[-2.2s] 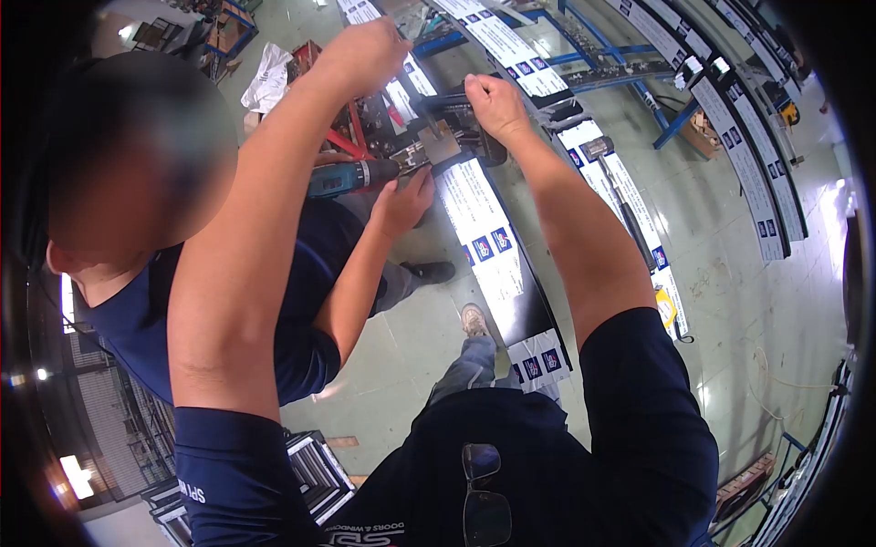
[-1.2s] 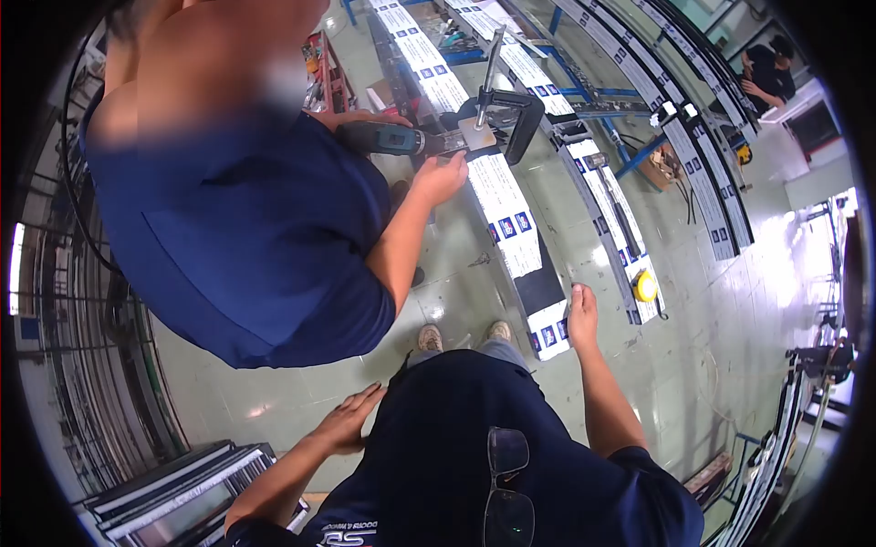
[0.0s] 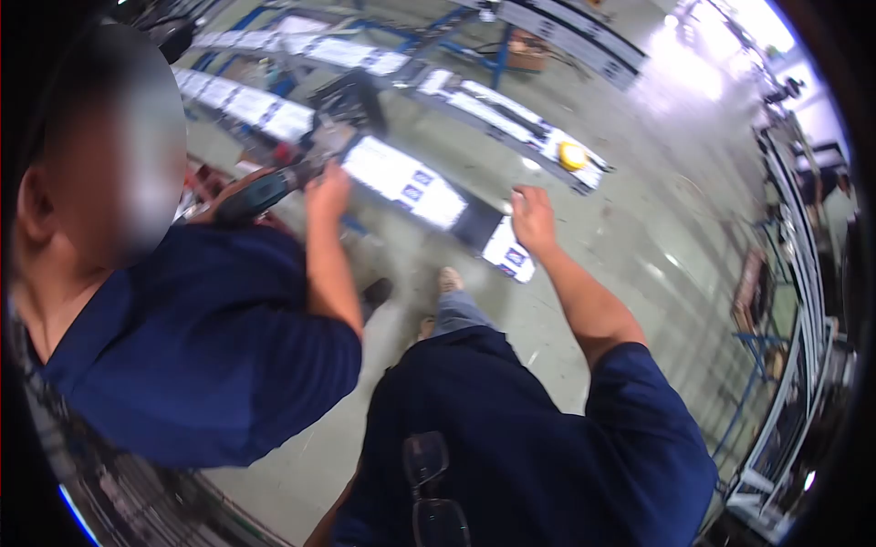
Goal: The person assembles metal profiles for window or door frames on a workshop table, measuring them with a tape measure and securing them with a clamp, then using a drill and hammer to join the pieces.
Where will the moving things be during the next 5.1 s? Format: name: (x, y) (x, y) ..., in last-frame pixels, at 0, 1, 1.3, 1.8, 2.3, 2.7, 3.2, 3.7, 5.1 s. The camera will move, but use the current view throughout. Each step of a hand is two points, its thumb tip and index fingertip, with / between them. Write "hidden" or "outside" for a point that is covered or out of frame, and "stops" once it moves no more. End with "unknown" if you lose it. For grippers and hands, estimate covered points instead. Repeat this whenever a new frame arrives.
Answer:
yellow tape measure: (572, 156) (537, 199) (524, 201) stops
left hand: (350, 268)/(346, 250) (313, 184)/(332, 171) (310, 184)/(335, 169) unknown
right hand: (517, 195)/(523, 187) (520, 201)/(542, 182) (511, 205)/(537, 187) unknown

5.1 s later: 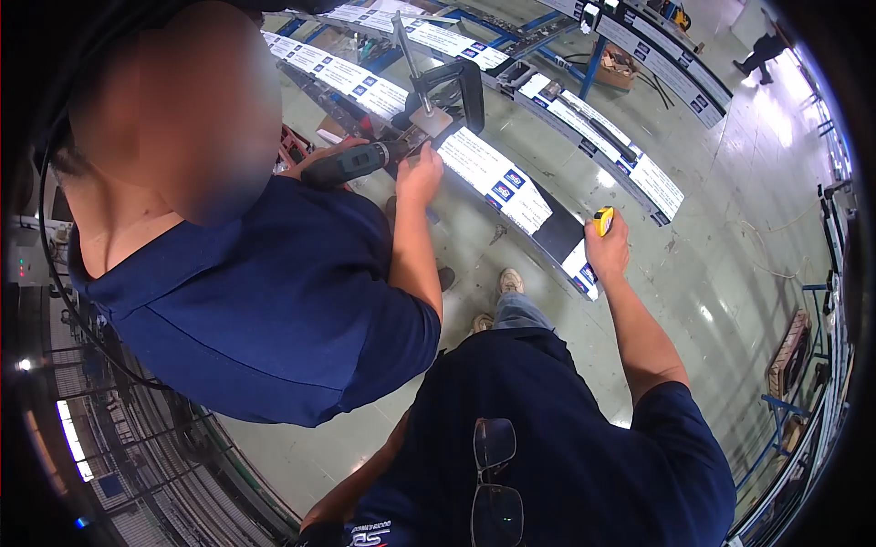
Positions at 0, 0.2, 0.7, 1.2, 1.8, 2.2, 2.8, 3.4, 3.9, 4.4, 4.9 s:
yellow tape measure: (604, 220) (604, 220) (604, 220) (605, 222) (479, 323) (413, 368) (323, 302) (262, 250) (239, 171) stops
left hand: (430, 213)/(440, 188) (438, 302)/(441, 273) (442, 432)/(440, 400) (422, 432)/(443, 407) (364, 476)/(343, 443) (253, 400)/(247, 384) (215, 256)/(217, 242) (242, 212)/(256, 212) (237, 171)/(240, 165) (269, 144)/(271, 141) (271, 147)/(271, 143)
right hand: (591, 222)/(614, 209) (591, 222)/(614, 209) (590, 222)/(613, 208) (586, 226)/(609, 204) (499, 316)/(497, 290) (406, 380)/(415, 360) (331, 348)/(342, 348) (249, 254)/(265, 239) (239, 190)/(252, 185) (244, 183)/(255, 183) (248, 178)/(259, 180)

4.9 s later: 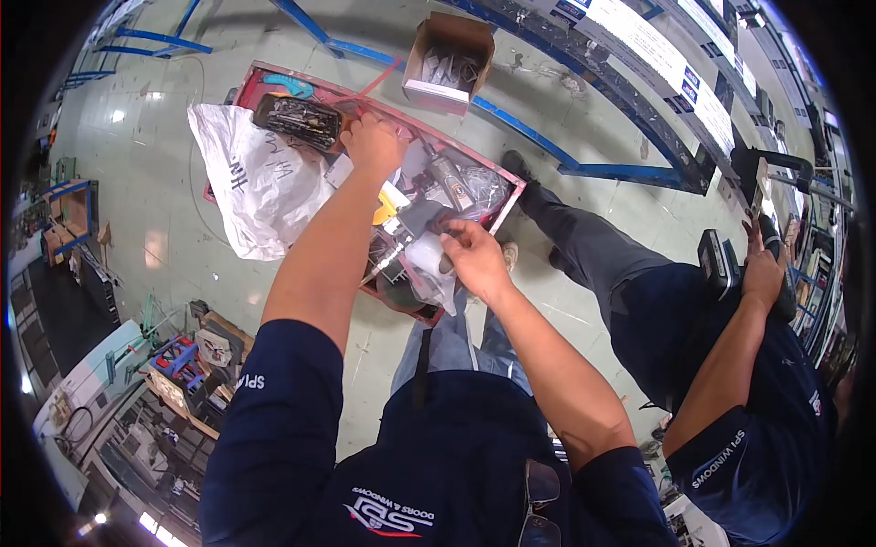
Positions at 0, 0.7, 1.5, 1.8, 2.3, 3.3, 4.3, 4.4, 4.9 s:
pneumatic screwdriver: (446, 186) (446, 185) (542, 193) (696, 488) (621, 473) (620, 497) (602, 493) (602, 489) (599, 475)
long metal screw: hidden hidden hidden hidden (608, 459) (632, 500) (616, 503) (618, 503) (626, 499)
left hand: (395, 142)/(384, 133) (340, 184)/(340, 181) (358, 291)/(366, 285) (386, 345)/(396, 320) (604, 465)/(614, 451) (631, 502)/(635, 497) (617, 506)/(620, 499) (617, 506)/(621, 499) (621, 505)/(628, 497)
right hand: (443, 237)/(451, 227) (402, 210)/(437, 219) (491, 260)/(506, 252) (615, 533)/(649, 473) (593, 489)/(611, 472) (604, 501)/(617, 494) (580, 502)/(586, 498) (578, 496)/(584, 493) (574, 481)/(580, 475)

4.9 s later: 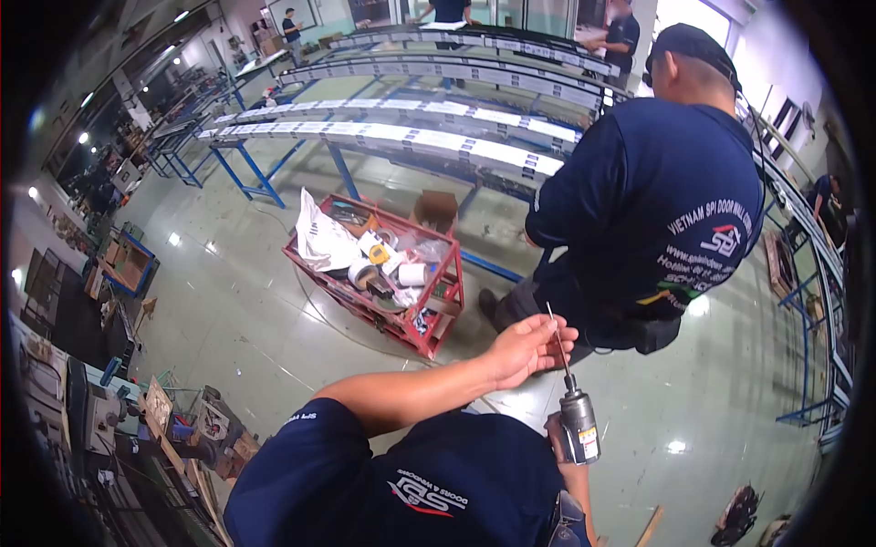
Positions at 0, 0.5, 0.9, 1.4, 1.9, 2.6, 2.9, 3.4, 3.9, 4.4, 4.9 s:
pneumatic screwdriver: (579, 424) (561, 411) (550, 387) (522, 315) (511, 285) (536, 318) (531, 335) (516, 314) (556, 375) (595, 376) (628, 241)
long metal screw: (552, 313) (519, 310) (500, 289) (483, 227) (482, 206) (510, 200) (493, 205) (461, 219) (521, 254) (593, 245) (621, 190)
left hand: (552, 322)/(562, 323) (522, 317)/(534, 322) (502, 294)/(514, 297) (486, 234)/(497, 237) (483, 209)/(494, 215) (505, 194)/(517, 202) (491, 210)/(504, 215) (462, 224)/(475, 229) (522, 261)/(535, 269) (592, 253)/(603, 264) (621, 191)/(625, 198)
right hand: (546, 429)/(550, 420) (532, 420)/(542, 412) (525, 392)/(535, 382) (501, 317)/(512, 305) (494, 285)/(505, 272) (530, 297)/(517, 303) (513, 316)/(511, 319) (492, 318)/(501, 300) (527, 369)/(542, 352) (582, 361)/(591, 348) (612, 241)/(622, 234)

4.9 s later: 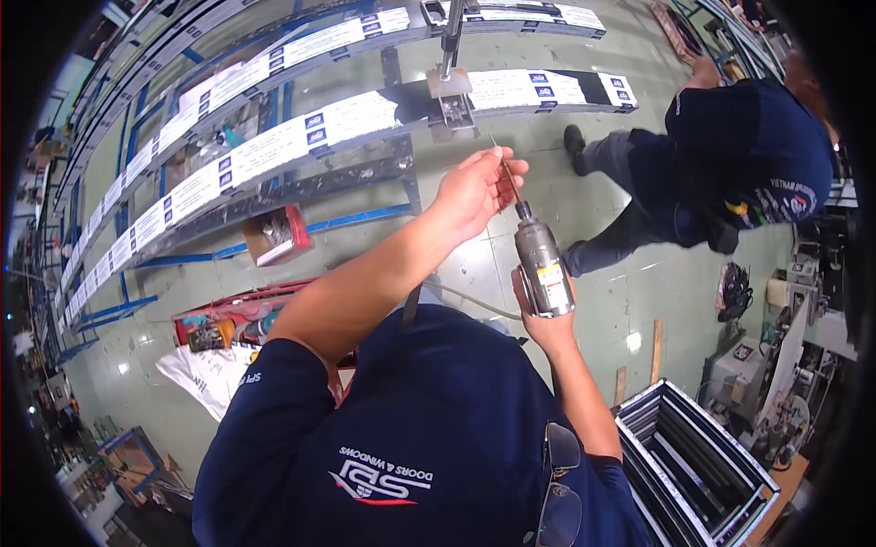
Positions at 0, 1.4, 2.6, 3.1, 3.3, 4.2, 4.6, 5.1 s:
pneumatic screwdriver: (543, 267) (512, 159) (502, 155) (502, 153) (501, 152) (501, 151) (498, 142) (522, 164)
long metal screw: (495, 145) (465, 106) hidden hidden hidden hidden hidden hidden
left hand: (497, 150)/(509, 156) (462, 111)/(473, 116) (451, 95)/(443, 69) stops
right hand: (515, 278)/(528, 254) (493, 181)/(499, 166) (487, 177)/(494, 161) (487, 175)/(495, 159) (487, 175)/(495, 157) (489, 171)/(494, 155) (484, 165)/(489, 151) (499, 179)/(508, 159)

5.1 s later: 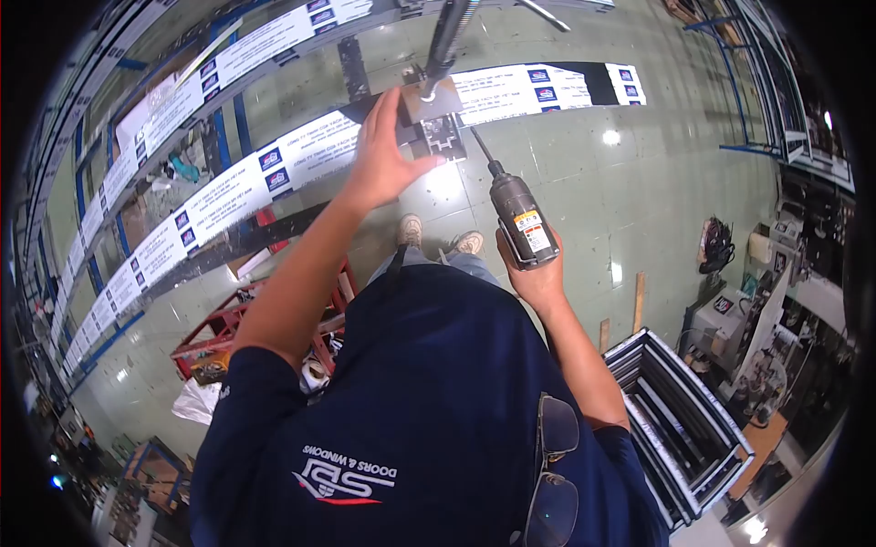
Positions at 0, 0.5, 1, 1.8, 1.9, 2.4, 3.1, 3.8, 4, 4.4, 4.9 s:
pneumatic screwdriver: (523, 219) (535, 231) (567, 222) (485, 213) (488, 217) (481, 221) (496, 218) (485, 206) (489, 217) (475, 226) (475, 228)
left hand: (440, 158)/(399, 88) (468, 161)/(406, 97) (471, 152)/(415, 95) (433, 154)/(404, 112) (434, 154)/(403, 112) (437, 156)/(401, 109) (466, 215)/(471, 157) (511, 241)/(528, 193) (503, 252)/(524, 205) (491, 245)/(506, 209) (490, 238)/(499, 211)
right hand: (497, 239)/(508, 212) (515, 242)/(530, 218) (549, 238)/(556, 215) (470, 231)/(477, 201) (470, 233)/(478, 203) (461, 239)/(471, 206) (462, 233)/(470, 210) (466, 221)/(468, 195) (470, 224)/(474, 197) (461, 235)/(464, 216) (461, 231)/(463, 214)

